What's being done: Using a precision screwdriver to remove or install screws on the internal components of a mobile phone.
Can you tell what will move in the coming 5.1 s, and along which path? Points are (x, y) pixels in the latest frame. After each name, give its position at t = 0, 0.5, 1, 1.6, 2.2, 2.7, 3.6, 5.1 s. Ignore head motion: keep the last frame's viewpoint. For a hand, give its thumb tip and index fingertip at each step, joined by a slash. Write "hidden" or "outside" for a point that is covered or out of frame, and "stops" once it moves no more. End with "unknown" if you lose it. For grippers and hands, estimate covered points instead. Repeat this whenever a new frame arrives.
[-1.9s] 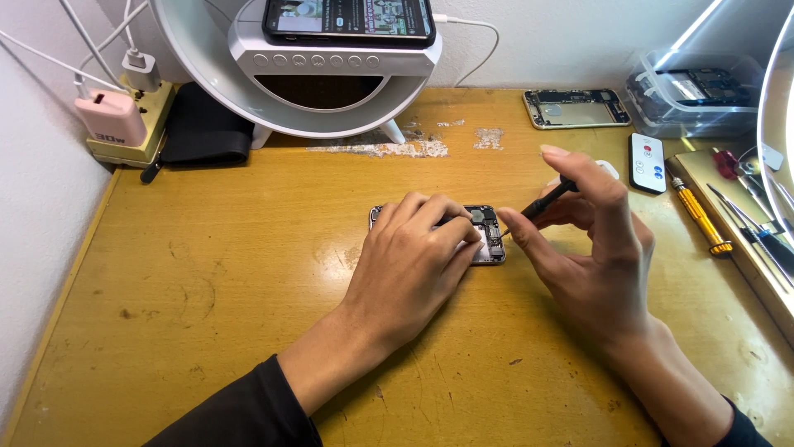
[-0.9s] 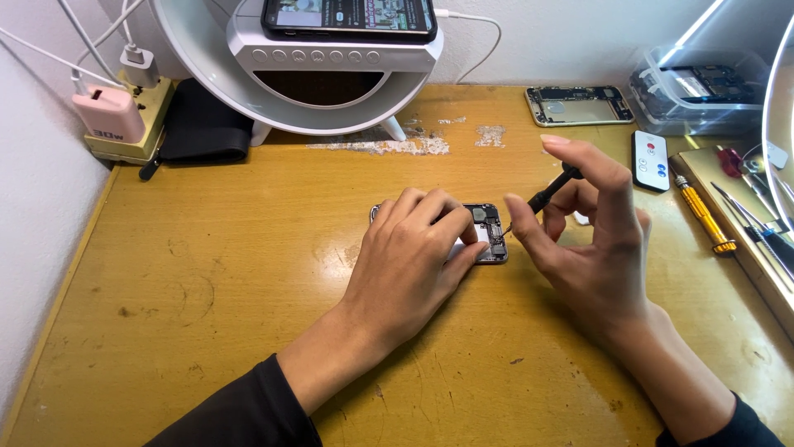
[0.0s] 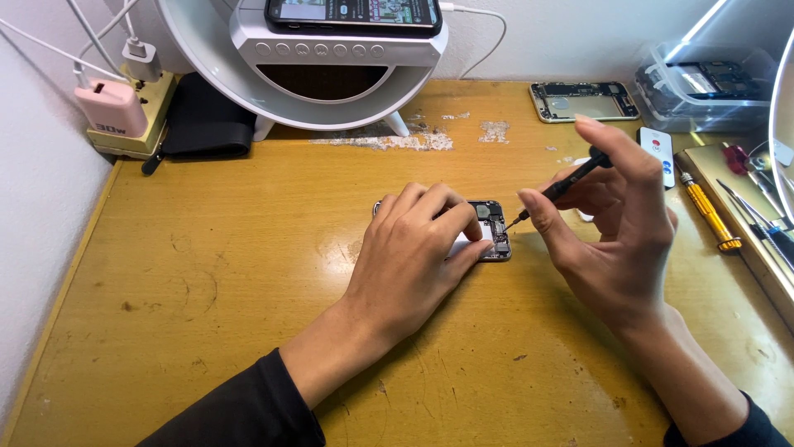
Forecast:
black precision screwdriver: (561, 187) (562, 193) (561, 187) (556, 183) (548, 182) (543, 181) (547, 179) (553, 180)
right hand: (523, 197)/(586, 127) (517, 204)/(601, 128) (520, 195)/(590, 128) (517, 193)/(581, 125) (508, 187)/(561, 134) (528, 199)/(552, 137) (519, 190)/(554, 130) (516, 185)/(580, 113)

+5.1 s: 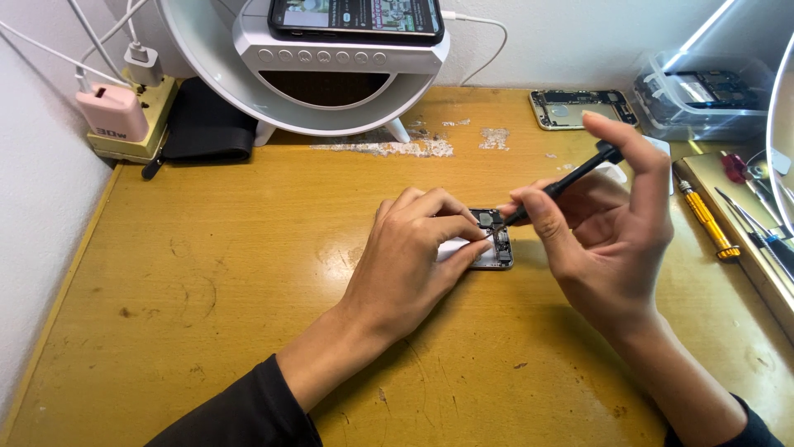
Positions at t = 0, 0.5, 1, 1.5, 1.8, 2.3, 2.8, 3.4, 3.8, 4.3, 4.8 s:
black precision screwdriver: (556, 189) (600, 159) (599, 161) (599, 161) (597, 163) stops
left hand: (487, 250)/(483, 247) (512, 179)/(494, 183) (525, 178)/(516, 174) (518, 174)/(513, 172) (517, 172)/(515, 171) (514, 175)/(514, 171) (518, 176)/(513, 169) (508, 157)/(507, 155) (496, 229)/(498, 235) (489, 209)/(484, 229) (486, 219)/(494, 230)
right hand: (519, 194)/(583, 123) (577, 155)/(640, 106) (572, 157)/(635, 105) (575, 159)/(632, 105) (571, 160)/(628, 107) (568, 162)/(624, 111) (571, 161)/(630, 110) (574, 160)/(628, 111) stops

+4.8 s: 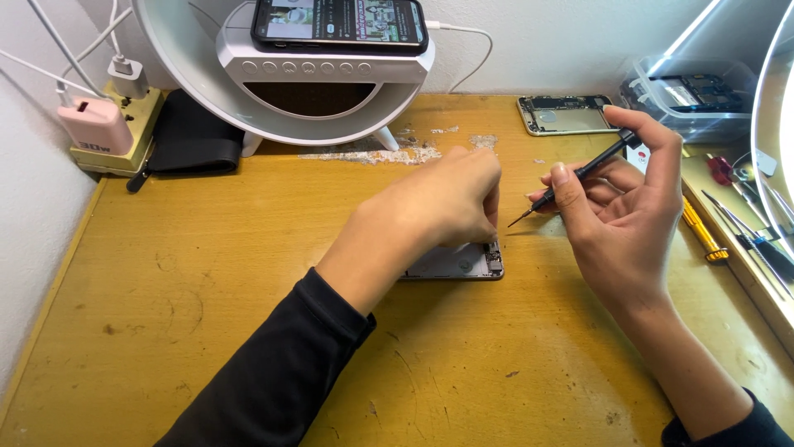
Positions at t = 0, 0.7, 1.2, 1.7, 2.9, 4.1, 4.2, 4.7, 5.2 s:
black precision screwdriver: (577, 175) (573, 177) (578, 174) (579, 174) (555, 211) (541, 216) (540, 216) (543, 210) (552, 210)
left hand: (473, 228)/(482, 238) (477, 233)/(517, 221) (466, 194)/(468, 195) (495, 181)/(483, 178) (497, 278)/(483, 235) (490, 282)/(483, 237) (491, 280)/(481, 239) (492, 279)/(481, 241) (489, 273)/(481, 240)
right hand: (553, 170)/(604, 120) (549, 172)/(597, 122) (556, 167)/(605, 118) (556, 169)/(607, 118) (523, 219)/(576, 160) (508, 225)/(552, 165) (512, 224)/(557, 157) (530, 223)/(564, 146) (523, 217)/(583, 149)

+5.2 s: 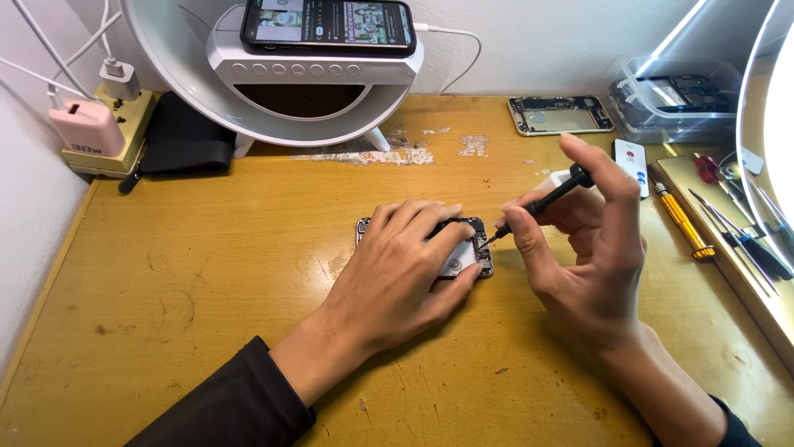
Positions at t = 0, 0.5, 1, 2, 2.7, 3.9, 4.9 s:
black precision screwdriver: (536, 207) (532, 209) (529, 210) (525, 213) (552, 197) (566, 184) (559, 189)
left hand: (476, 270)/(469, 238) (472, 267)/(464, 249) (472, 264)/(461, 251) (468, 265)/(459, 253) (481, 259)/(464, 246) (470, 209)/(461, 209) (486, 183)/(477, 178)
right hand: (509, 214)/(565, 147) (509, 213)/(553, 151) (504, 216)/(548, 153) (501, 220)/(546, 150) (529, 195)/(587, 133) (543, 181)/(606, 123) (533, 189)/(589, 127)

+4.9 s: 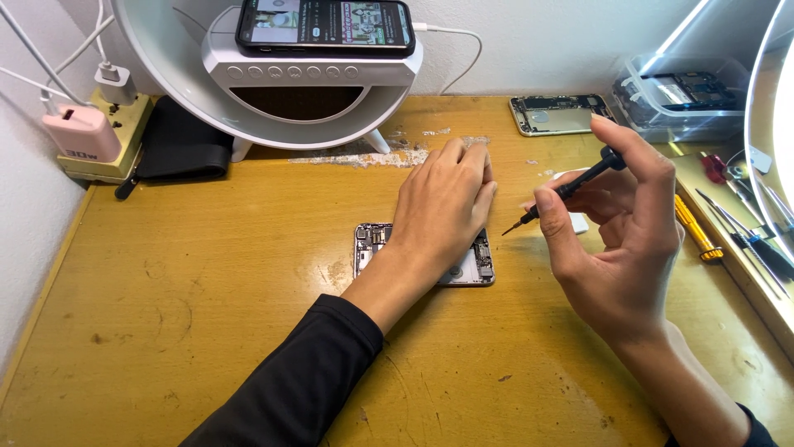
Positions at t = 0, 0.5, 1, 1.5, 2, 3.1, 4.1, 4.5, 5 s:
black precision screwdriver: (564, 192) (546, 212) (539, 232) (538, 234) (534, 242) (558, 223) (525, 235) (525, 237) (530, 233)
left hand: (489, 186)/(479, 181) (490, 182)/(476, 186) (493, 285)/(471, 247) (501, 293)/(473, 248) (497, 288)/(475, 255) (485, 264)/(472, 261) (469, 262)/(458, 260) (468, 262)/(459, 261) (469, 259)/(466, 253)
right hand: (538, 193)/(595, 128) (520, 213)/(590, 143) (514, 234)/(565, 181) (513, 233)/(563, 181) (508, 256)/(549, 205) (526, 230)/(603, 162) (493, 250)/(536, 190) (501, 257)/(539, 193) (495, 251)/(548, 179)

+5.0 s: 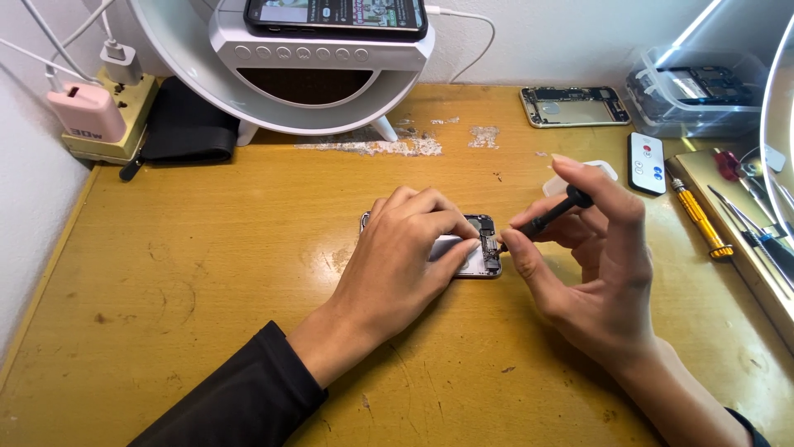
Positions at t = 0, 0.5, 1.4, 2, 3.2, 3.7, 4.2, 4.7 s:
black precision screwdriver: (541, 222) (564, 215) (565, 221) (546, 233) (535, 244) (538, 238) (534, 242) (535, 232)
left hand: (477, 248)/(474, 243) (487, 263)/(472, 256) (481, 251)/(482, 251) stops
right hand: (504, 240)/(562, 167) (527, 223)/(614, 160) (531, 223)/(609, 162) (509, 240)/(571, 180) (513, 256)/(556, 208) (505, 242)/(551, 197) (498, 248)/(553, 204) (501, 250)/(547, 179)

